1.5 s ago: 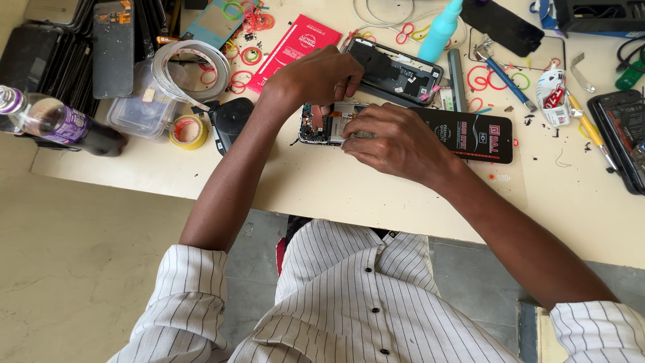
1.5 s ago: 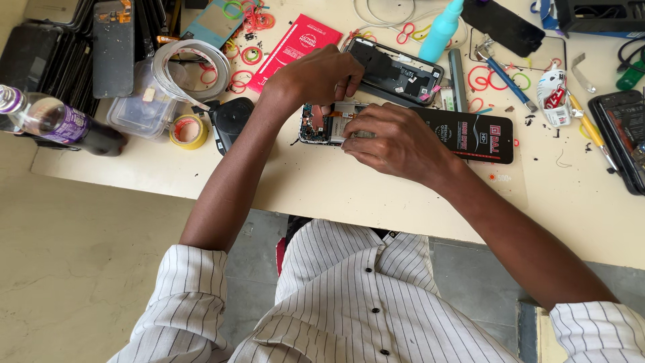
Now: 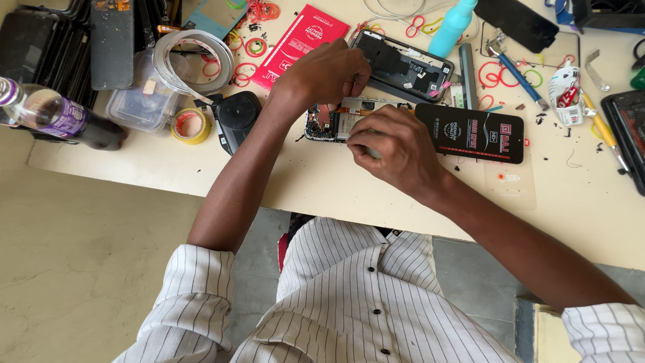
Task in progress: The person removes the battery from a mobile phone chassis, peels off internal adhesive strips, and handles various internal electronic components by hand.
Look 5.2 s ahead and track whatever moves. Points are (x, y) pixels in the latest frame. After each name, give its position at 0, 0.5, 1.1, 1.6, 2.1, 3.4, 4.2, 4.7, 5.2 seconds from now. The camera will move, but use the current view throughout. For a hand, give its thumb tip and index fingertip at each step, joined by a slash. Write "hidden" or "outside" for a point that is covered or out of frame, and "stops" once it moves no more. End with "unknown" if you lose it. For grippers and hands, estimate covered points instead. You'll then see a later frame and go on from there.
left hand: (333, 97)/(347, 93) (331, 99)/(348, 93) (335, 94)/(350, 93) (334, 89)/(352, 90) (341, 90)/(350, 89) (339, 94)/(351, 94) (346, 89)/(353, 91) (345, 85)/(352, 92) (340, 86)/(349, 93)

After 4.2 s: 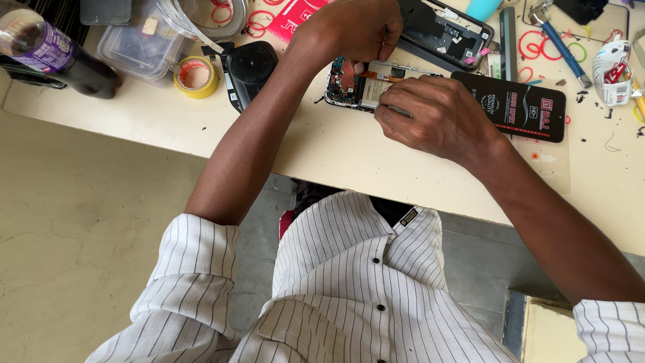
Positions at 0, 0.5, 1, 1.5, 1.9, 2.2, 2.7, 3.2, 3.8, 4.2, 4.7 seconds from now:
left hand: (372, 51)/(380, 54) (373, 46)/(380, 54) (367, 46)/(376, 55) (363, 51)/(377, 56) (364, 53)/(378, 55) (369, 52)/(379, 55) (372, 50)/(381, 52) (375, 49)/(381, 52) (362, 56)/(379, 55) (348, 60)/(372, 59) (349, 66)/(371, 62)
right hand: (383, 114)/(383, 109) (381, 116)/(380, 115) (379, 116)/(378, 113) (382, 115)/(383, 106) (374, 119)/(377, 106) (380, 109)/(373, 103) (376, 128)/(382, 120) (377, 128)/(378, 121) stops

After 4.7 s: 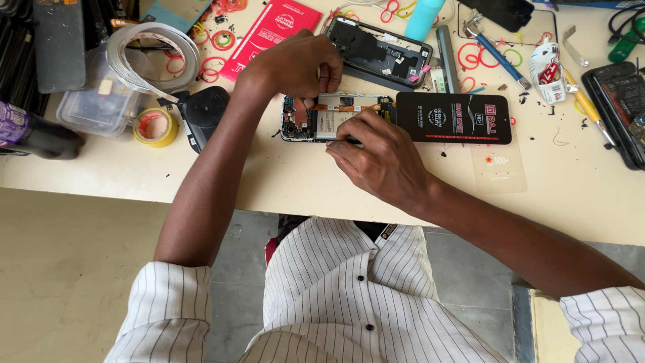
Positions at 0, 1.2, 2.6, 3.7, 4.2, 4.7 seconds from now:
black phone screen with red and white print: (453, 118) (453, 118) (453, 118) (453, 118) (453, 118) (465, 112)
left hand: (305, 94)/(325, 88) (308, 96)/(327, 89) (303, 98)/(325, 95) (311, 114)/(329, 97) (409, 156)/(430, 70) (416, 151)/(436, 72)
right hand: (334, 155)/(334, 148) (334, 156)/(332, 149) (333, 157)/(332, 152) (331, 157)/(339, 151) (459, 42)/(463, 41) (493, 95)/(496, 95)

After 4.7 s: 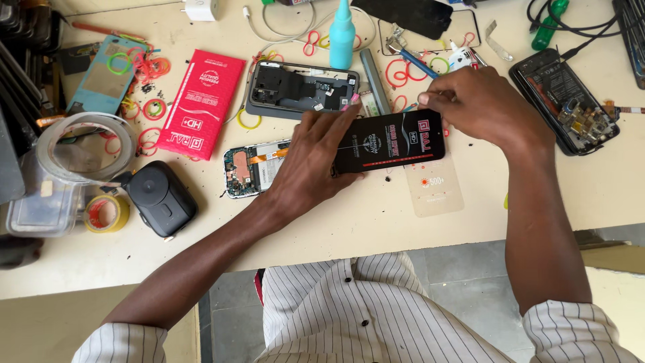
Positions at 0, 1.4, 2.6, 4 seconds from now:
black phone screen with red and white print: (389, 140) (389, 160) (368, 168) (368, 168)
small black power bank with built-in cable: (161, 199) (161, 199) (161, 199) (317, 125)
left hand: (358, 179)/(355, 100) (367, 190)/(355, 141) (195, 228)/(158, 127) (314, 148)/(315, 78)
right hand: (425, 103)/(430, 100) (322, 152)/(340, 147) (277, 229)/(290, 221) (320, 168)/(314, 108)

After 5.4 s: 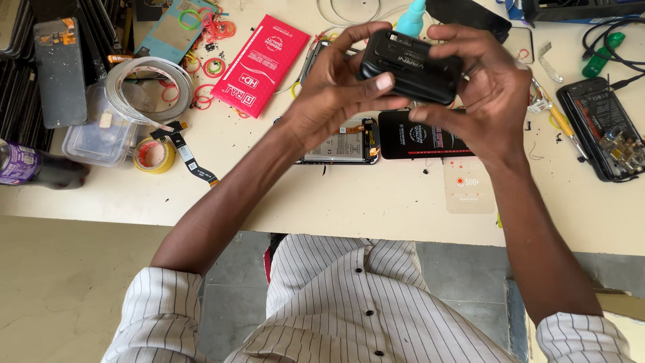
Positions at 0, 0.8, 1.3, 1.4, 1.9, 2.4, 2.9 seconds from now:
black phone screen with red and white print: (423, 135) (423, 135) (423, 135) (423, 135) (436, 120) (421, 79) (424, 78)
small black power bank with built-in cable: (411, 68) (468, 86) (509, 125) (534, 122) (562, 123) (507, 117) (506, 116)
left hand: (388, 83)/(388, 29) (425, 100)/(426, 81) (429, 99)/(427, 101) (430, 133)/(427, 92) (408, 151)/(428, 79) (399, 117)/(403, 48) (401, 124)/(402, 116)
right hand: (405, 106)/(431, 49) (456, 94)/(479, 28) (471, 109)/(470, 113) (497, 105)/(487, 104) (524, 103)/(519, 106) (454, 138)/(459, 118) (451, 128)/(458, 116)

